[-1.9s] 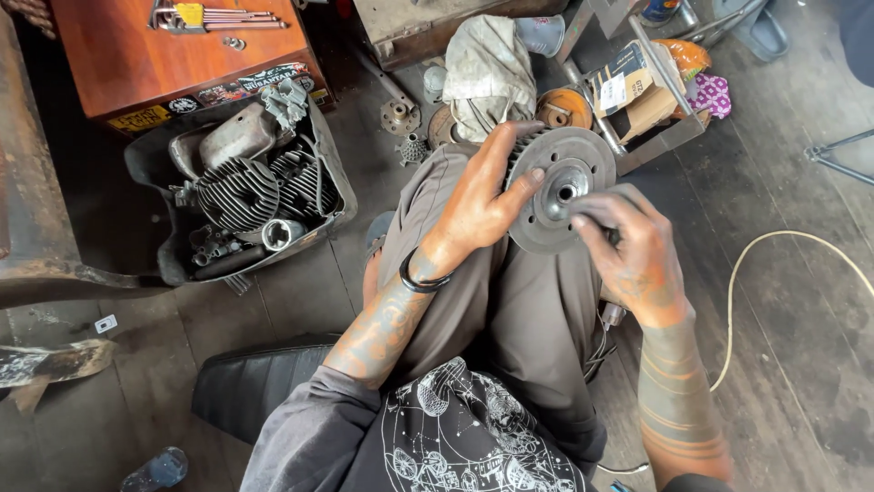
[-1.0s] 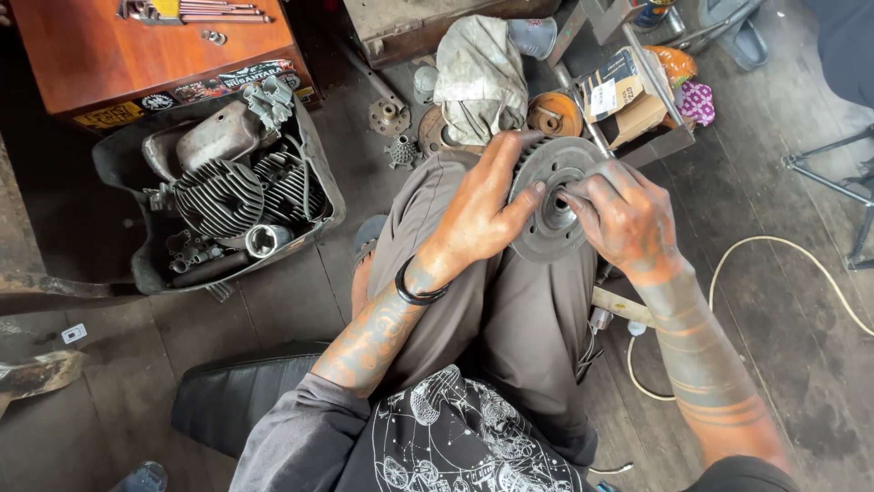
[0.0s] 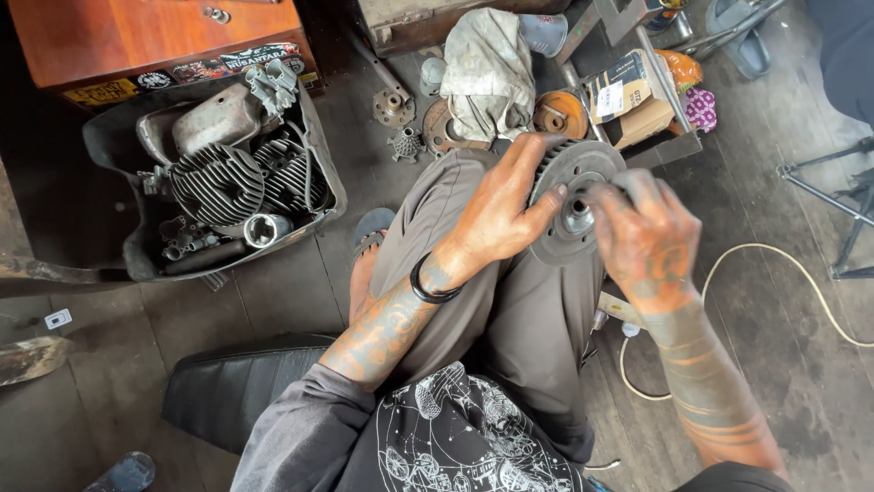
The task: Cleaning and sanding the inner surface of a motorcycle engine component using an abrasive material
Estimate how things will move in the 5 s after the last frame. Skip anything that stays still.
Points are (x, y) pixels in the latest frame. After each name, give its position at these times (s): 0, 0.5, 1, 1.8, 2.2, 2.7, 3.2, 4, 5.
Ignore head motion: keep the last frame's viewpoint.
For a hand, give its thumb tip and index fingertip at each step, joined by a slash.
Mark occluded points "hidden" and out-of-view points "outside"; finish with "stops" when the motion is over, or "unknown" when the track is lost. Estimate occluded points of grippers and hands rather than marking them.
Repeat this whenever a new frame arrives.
right hand: (596, 196)/(594, 199) (588, 197)/(593, 195) (604, 212)/(610, 208) (586, 191)/(593, 198) (585, 194)/(592, 197) (582, 194)/(583, 196) (588, 194)/(587, 201) (590, 194)/(593, 200) (589, 202)/(588, 199)

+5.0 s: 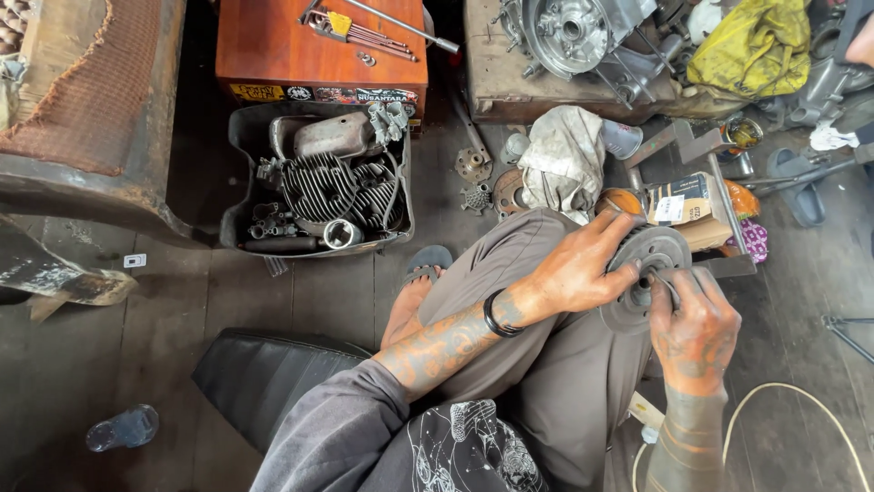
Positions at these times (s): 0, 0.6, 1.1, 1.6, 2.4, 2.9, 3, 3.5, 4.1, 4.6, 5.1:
round finned metal cylinder head: (645, 277) (640, 280) (648, 281) (650, 280) (652, 295) (653, 288) (653, 289) (648, 291) (642, 289) stops
folded piece of dark sandpaper: (666, 284) (661, 287) (653, 290) (650, 286) (698, 349) (674, 352) (655, 336) (663, 327) (637, 307) stops
right hand: (657, 283)/(658, 280) (650, 275)/(652, 291) (647, 279)/(650, 289) (647, 280)/(645, 291) (675, 356)/(675, 341) (640, 346)/(666, 355) (619, 332)/(650, 333) (646, 318)/(651, 311) (627, 320)/(633, 293) (628, 333)/(629, 305) (631, 328)/(635, 299)

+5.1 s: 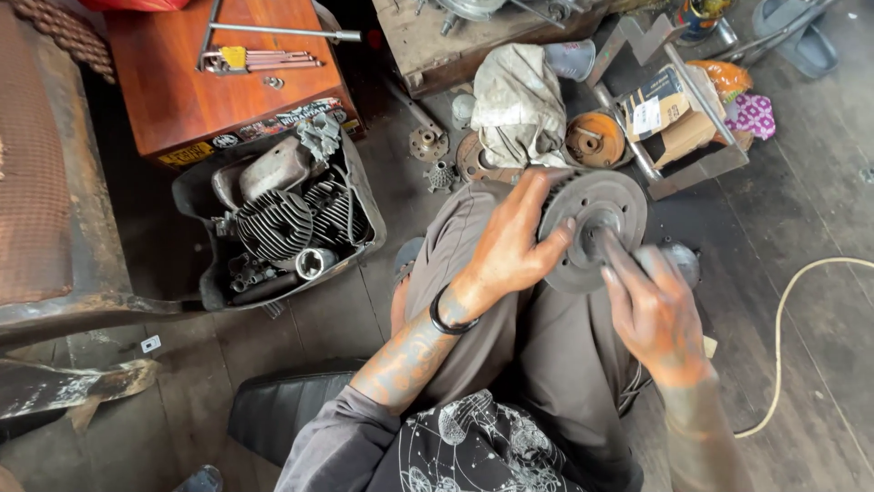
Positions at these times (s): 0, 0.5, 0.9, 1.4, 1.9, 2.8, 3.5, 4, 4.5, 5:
round finned metal cylinder head: (593, 230) (596, 228) (597, 230) (593, 233) (595, 229) (595, 234) (594, 227) (591, 221) (615, 239) (584, 224)
folded piece of dark sandpaper: (606, 250) (602, 244) (604, 248) (600, 262) (607, 246) (631, 234) (624, 218) (626, 239) (654, 264) (609, 225)
left hand: (574, 225)/(571, 171) (568, 227)/(572, 171) (569, 228)/(572, 172) (567, 237)/(572, 179) (565, 226)/(569, 170) (567, 233)/(571, 175) (576, 224)/(567, 167) (576, 221)/(566, 166) (593, 237)/(589, 188) (577, 225)/(563, 176)
right hand: (605, 270)/(602, 239) (606, 264)/(600, 235) (611, 270)/(599, 233) (601, 293)/(593, 253) (615, 266)/(602, 229) (627, 240)/(625, 230) (622, 218)/(629, 220) (618, 247)/(629, 241) (641, 273)/(656, 255) (595, 220)/(608, 232)

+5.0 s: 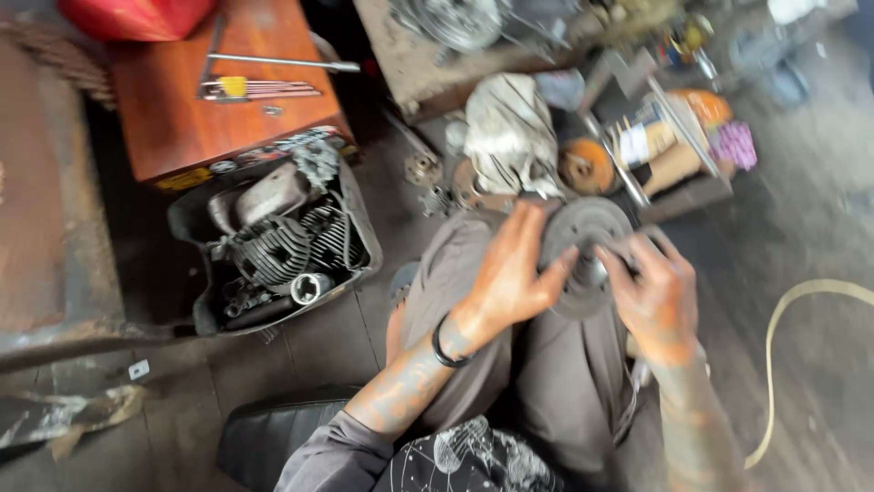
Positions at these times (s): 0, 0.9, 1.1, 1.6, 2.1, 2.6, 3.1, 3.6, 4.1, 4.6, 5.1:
round finned metal cylinder head: (584, 256) (590, 255) (592, 257) (587, 257) (589, 257) (586, 260) (607, 262) (614, 266) stops
folded piece of dark sandpaper: (609, 254) (626, 267) (630, 250) (628, 270) (629, 256) (618, 264) (628, 268) (645, 261) (632, 277) stops
left hand: (578, 256)/(563, 207) (574, 253)/(562, 210) (574, 254)/(562, 212) (572, 254)/(559, 210) (571, 253)/(556, 214) (568, 255)/(558, 213) (584, 258)/(574, 213) (593, 260)/(587, 220) stops
right hand: (596, 250)/(608, 262) (614, 274)/(629, 278) (616, 246)/(632, 250) (611, 270)/(629, 282) (614, 250)/(629, 260) (605, 261)/(625, 276) (616, 264)/(637, 273) (626, 254)/(646, 265) (619, 274)/(640, 281) (616, 280)/(635, 287) (618, 274)/(640, 255)

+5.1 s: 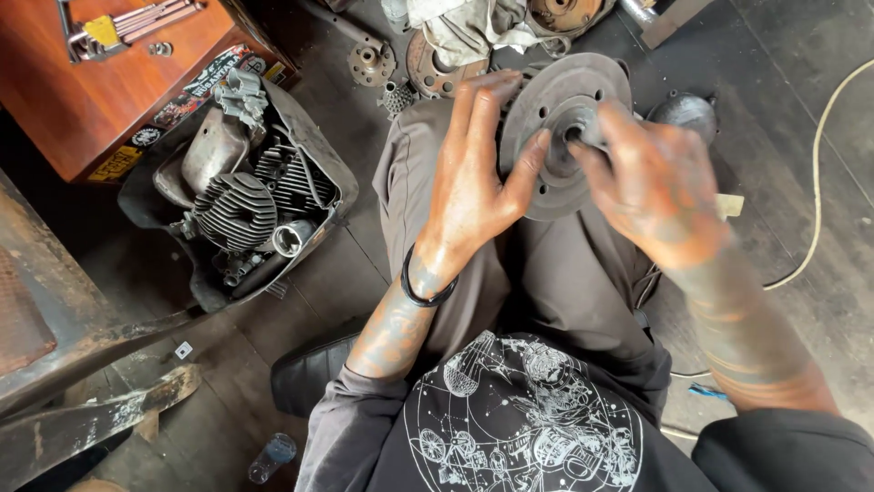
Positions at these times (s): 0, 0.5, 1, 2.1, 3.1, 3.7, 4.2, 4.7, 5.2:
folded piece of dark sandpaper: (593, 139) (615, 146) (605, 167) (590, 165) (582, 174) (579, 173) (579, 178) (575, 190) (619, 174)
right hand: (581, 140)/(599, 109) (582, 153)/(603, 141) (597, 175)/(581, 147) (593, 190)/(568, 162) (606, 181)/(571, 155) (603, 187)/(566, 154) (603, 194)/(567, 160) (576, 208)/(564, 178) (626, 179)/(614, 153)

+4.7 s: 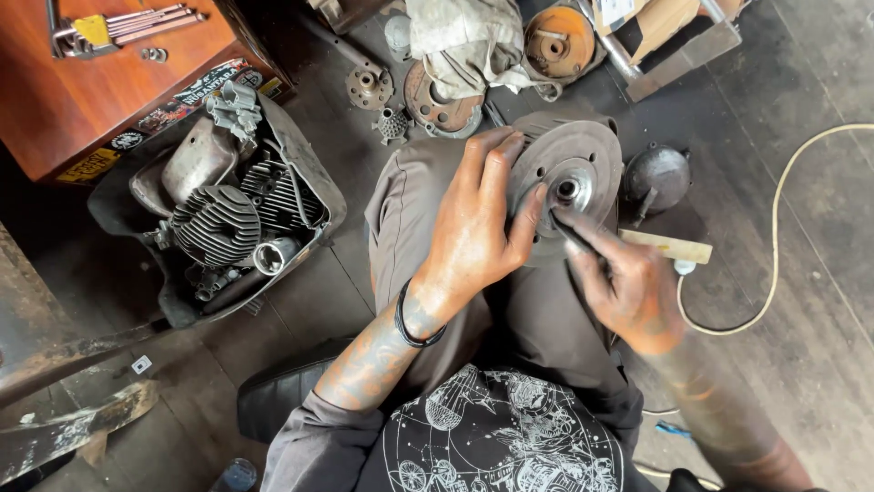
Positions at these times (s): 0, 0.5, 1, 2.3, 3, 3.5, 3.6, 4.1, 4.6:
folded piece of dark sandpaper: (574, 232) (617, 221) (571, 224) (571, 230) (574, 228) (578, 224) (577, 228) (634, 211) (587, 228)
left hand: (540, 188)/(525, 145) (538, 190)/(518, 135) (539, 185)/(524, 143) (543, 185)/(525, 139) (538, 184)/(522, 139) (537, 192)/(515, 137) (535, 193)/(513, 135) (543, 200)/(520, 143) (557, 223)/(550, 157)
right hand: (574, 250)/(563, 220) (624, 226)/(613, 201) (567, 234)/(552, 223) (571, 263)/(562, 214) (582, 242)/(565, 217) (590, 240)/(566, 218) (586, 255)/(566, 215) (649, 224)/(635, 200) (587, 245)/(588, 220)

